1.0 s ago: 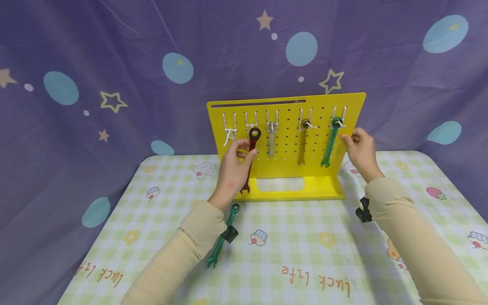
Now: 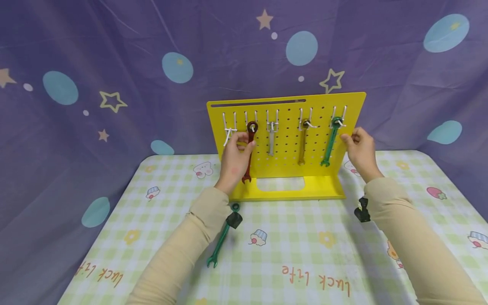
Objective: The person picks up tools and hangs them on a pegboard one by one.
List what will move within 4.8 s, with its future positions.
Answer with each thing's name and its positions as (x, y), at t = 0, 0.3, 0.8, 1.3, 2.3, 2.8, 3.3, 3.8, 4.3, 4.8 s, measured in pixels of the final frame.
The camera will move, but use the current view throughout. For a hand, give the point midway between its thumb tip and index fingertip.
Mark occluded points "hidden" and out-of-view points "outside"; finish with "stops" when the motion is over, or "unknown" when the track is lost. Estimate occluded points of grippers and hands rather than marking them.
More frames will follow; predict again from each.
green wrench: (223, 236) (223, 236) (223, 236) (223, 236) (223, 236) (223, 236) (223, 235) (222, 234) (221, 234) (222, 223)
left hand: (246, 139) (247, 138) (247, 140) (244, 147) (217, 195) (223, 214) (225, 221) (225, 224) (224, 223) (224, 209)

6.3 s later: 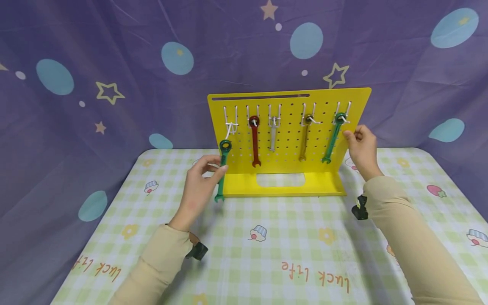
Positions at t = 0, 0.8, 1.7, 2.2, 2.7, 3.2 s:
green wrench: (223, 171) (224, 160) (229, 151) (230, 150) (232, 148) (235, 144)
left hand: (219, 163) (220, 153) (225, 143) (226, 142) (227, 146) (227, 154)

